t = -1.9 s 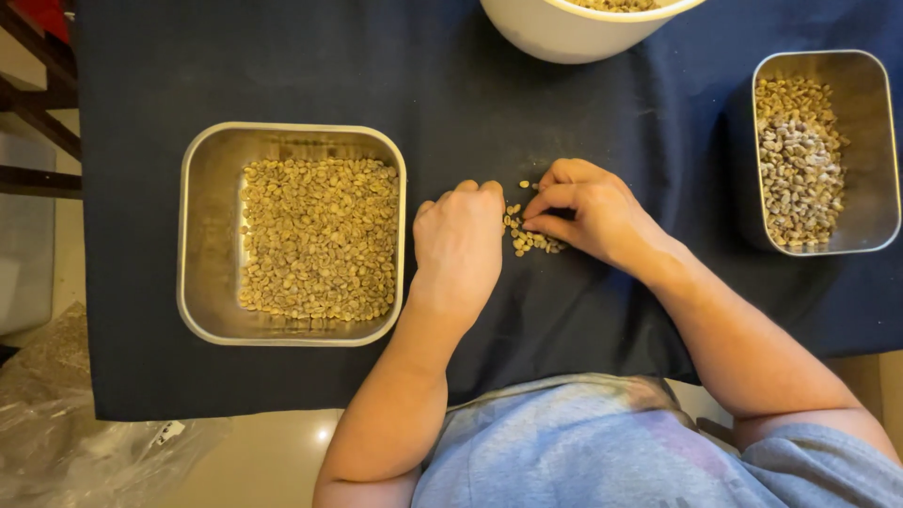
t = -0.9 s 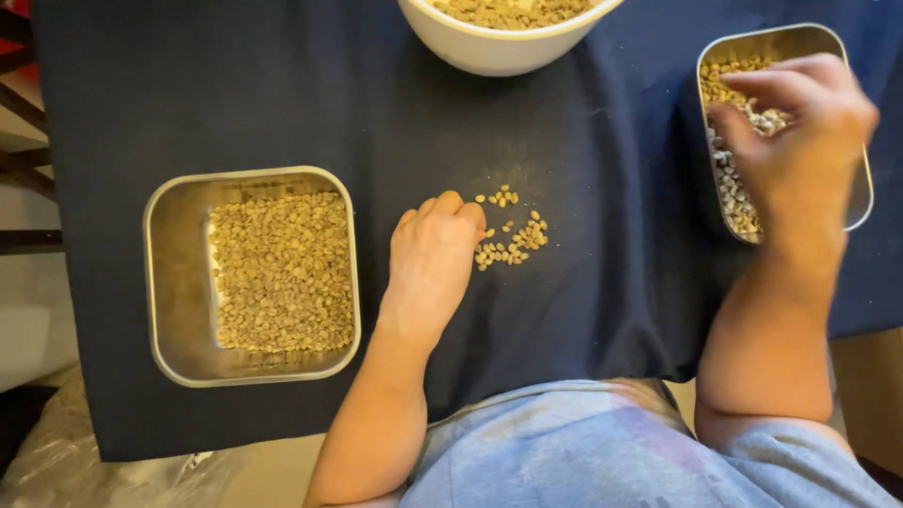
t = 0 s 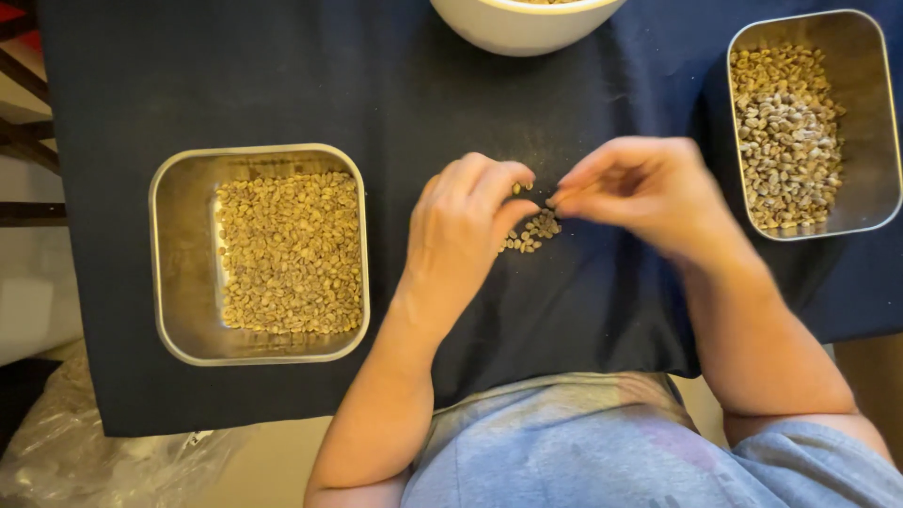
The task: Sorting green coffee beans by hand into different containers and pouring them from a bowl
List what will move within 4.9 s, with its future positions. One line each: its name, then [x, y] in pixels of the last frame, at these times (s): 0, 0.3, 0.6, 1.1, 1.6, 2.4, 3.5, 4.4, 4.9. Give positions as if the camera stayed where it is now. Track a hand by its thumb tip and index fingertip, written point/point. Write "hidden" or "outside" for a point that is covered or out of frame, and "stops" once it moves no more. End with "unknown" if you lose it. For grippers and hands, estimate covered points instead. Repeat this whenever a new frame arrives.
left hand: [538, 208]/[527, 178] [484, 220]/[496, 180] [438, 223]/[468, 175] [466, 226]/[476, 198] [454, 226]/[454, 207] [475, 228]/[486, 177] [500, 218]/[511, 209] [476, 253]/[502, 210] [501, 256]/[496, 217]
right hand: [558, 211]/[561, 184] [793, 104]/[800, 84] [669, 141]/[690, 95] [533, 263]/[518, 184] [480, 233]/[481, 228] [710, 110]/[710, 93] [526, 208]/[524, 206] [812, 102]/[814, 90] [545, 268]/[529, 208]

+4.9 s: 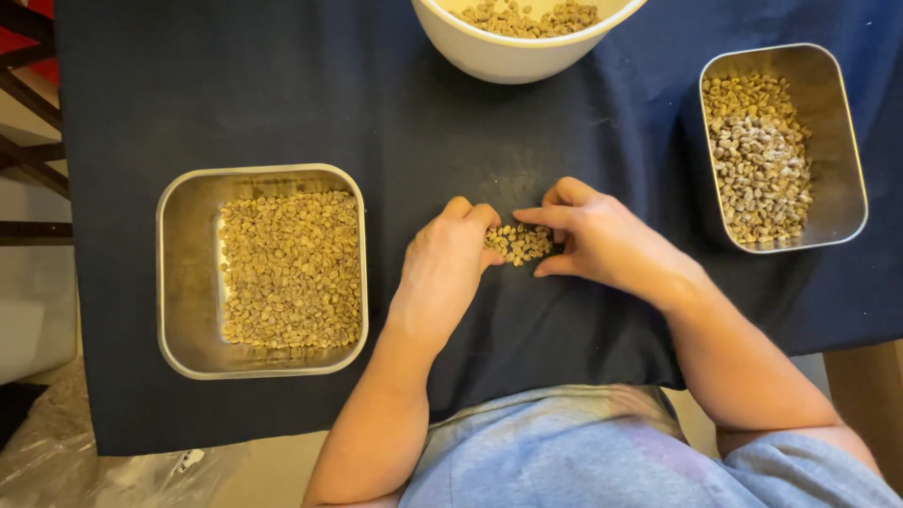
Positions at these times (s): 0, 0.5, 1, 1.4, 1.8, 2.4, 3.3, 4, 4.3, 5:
handful of green coffee beans: [518, 243] [497, 236] [529, 229] [527, 229] [515, 223] [494, 219] [461, 212] [467, 215] [469, 217] [479, 217]
left hand: [498, 266]/[493, 229] [495, 247]/[490, 222] [501, 225]/[522, 202] [482, 197]/[502, 157] [471, 177]/[470, 146] [465, 171]/[507, 153] [404, 163]/[473, 140] [410, 165]/[482, 145] [416, 167]/[486, 147] [424, 166]/[500, 151]
right hand: [541, 278]/[524, 219] [510, 254]/[503, 224] [551, 235]/[536, 205] [545, 229]/[538, 203] [527, 248]/[516, 236] [490, 227]/[480, 224] [546, 210]/[517, 196] [578, 206]/[566, 186] [550, 222]/[542, 209] [550, 268]/[538, 244]

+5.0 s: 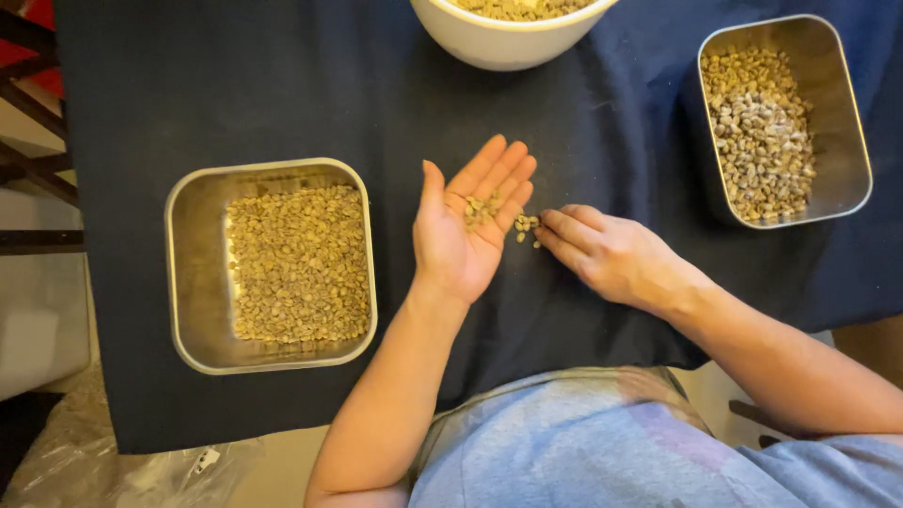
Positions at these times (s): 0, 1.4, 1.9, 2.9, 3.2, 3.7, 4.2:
handful of green coffee beans: [481, 209] [416, 205] hidden hidden hidden hidden hidden
handful of green coffee beans: [528, 227] [527, 223] [527, 223] [549, 234] [545, 225] [487, 239] [460, 232]
left hand: [425, 159]/[499, 141] [392, 173]/[411, 139] [309, 236]/[263, 192] [451, 225]/[454, 196] [430, 228]/[435, 205] [463, 181]/[503, 158] [411, 187]/[463, 155]
right hand: [554, 256]/[541, 232] [569, 213]/[533, 200] [564, 234]/[532, 211] [556, 259]/[538, 237] [546, 232]/[542, 232] [503, 240]/[482, 226] [594, 214]/[560, 199]

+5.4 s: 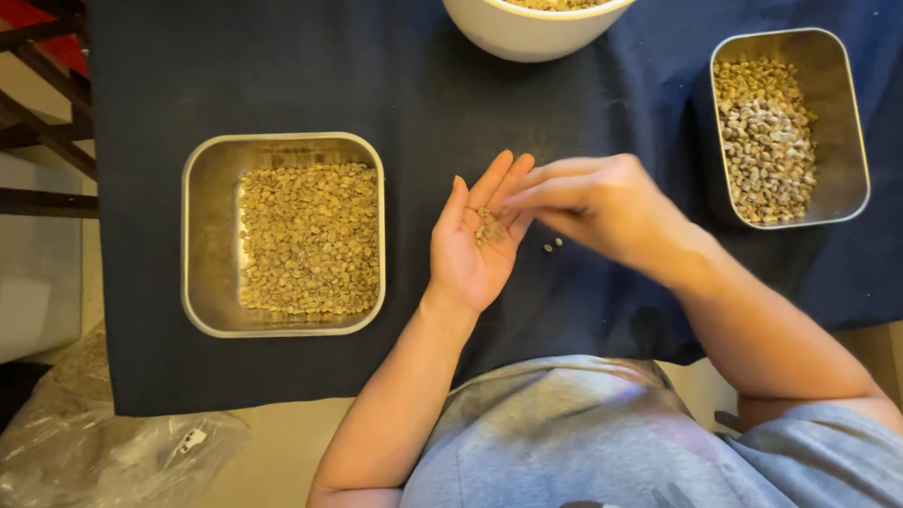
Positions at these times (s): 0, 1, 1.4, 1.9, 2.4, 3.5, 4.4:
handful of green coffee beans: [490, 226] [434, 214] [432, 212] [453, 213] [453, 217] [457, 220] [469, 221]
left hand: [458, 176]/[507, 155] [390, 176]/[420, 142] [389, 175]/[419, 140] [407, 171]/[451, 137] [424, 175]/[453, 146] [439, 178]/[460, 149] [452, 179]/[479, 154]
right hand: [526, 210]/[508, 211] [525, 217]/[502, 200] [514, 204]/[498, 196] [535, 208]/[510, 186] [503, 201]/[496, 195] [496, 188]/[495, 185] [569, 260]/[553, 242]

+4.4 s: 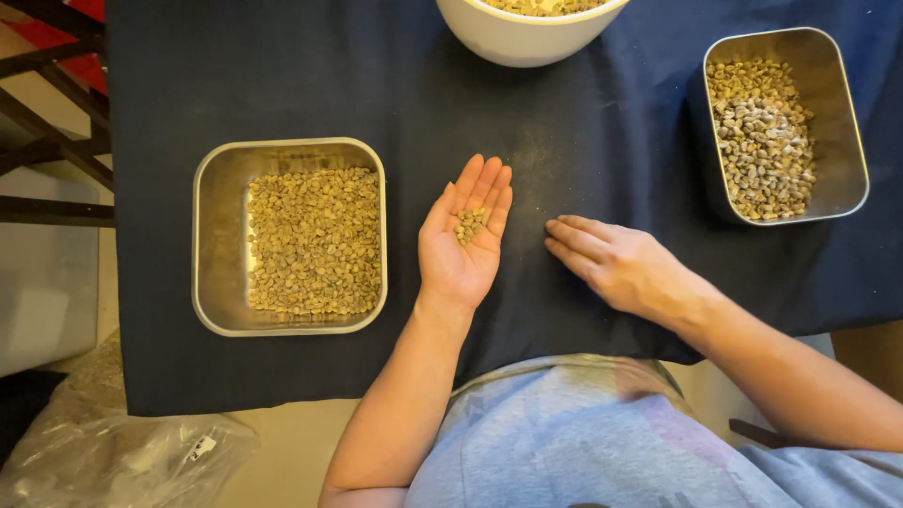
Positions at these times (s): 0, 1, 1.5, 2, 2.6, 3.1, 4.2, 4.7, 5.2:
white plastic mixing bowl: [529, 25] [529, 25] [529, 25] [529, 25] [529, 25] [529, 25] outside [552, 25] [536, 34]
handful of green coffee beans: [470, 224] [484, 227] [495, 232] [501, 234] [507, 236] [504, 239] hidden hidden hidden
left hand: [453, 183]/[479, 159] [473, 184]/[499, 162] [477, 187]/[514, 167] [446, 178]/[533, 163] [432, 179]/[539, 160] [434, 180]/[539, 162] [354, 199]/[354, 211] [482, 118]/[424, 103] [489, 116]/[466, 105]
right hand: [569, 261]/[553, 244] [585, 237]/[586, 235] [516, 222]/[514, 227] [560, 147]/[553, 126] [584, 88]/[582, 36] [585, 93]/[579, 43] outside [594, 97]/[611, 49] [577, 107]/[561, 75]

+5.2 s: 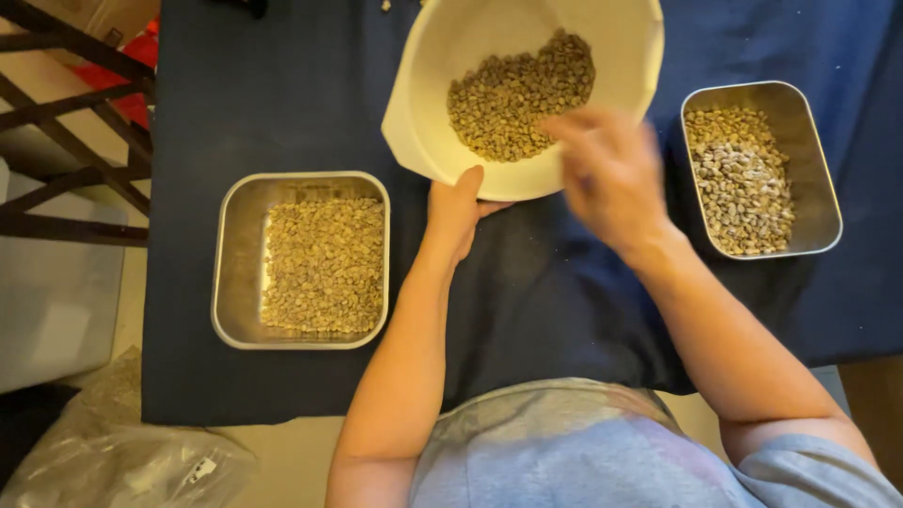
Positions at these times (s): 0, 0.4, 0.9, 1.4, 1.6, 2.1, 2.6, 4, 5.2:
white plastic mixing bowl: [525, 87] [551, 92] [565, 100] [561, 109] [569, 108] [543, 104] [522, 77] [498, 81] [498, 81]
small pile of green coffee beans: hidden hidden [504, 199] [523, 227] [511, 229] [520, 231] [520, 231] [527, 229] [537, 229]
left hand: [485, 155]/[467, 145] [485, 165]/[466, 159] [477, 164]/[462, 161] [482, 166]/[465, 165] [483, 164]/[468, 160] [486, 154]/[464, 149] [477, 98]/[451, 72] [505, 240]/[509, 249] [523, 239]/[520, 250]
right hand: [564, 149]/[547, 122] [496, 170]/[479, 134] [512, 212]/[500, 190] [544, 207]/[526, 195] [523, 211]/[500, 192] [547, 227]/[527, 228] [567, 217]/[560, 191] [552, 248]/[559, 248] [572, 201]/[570, 197]

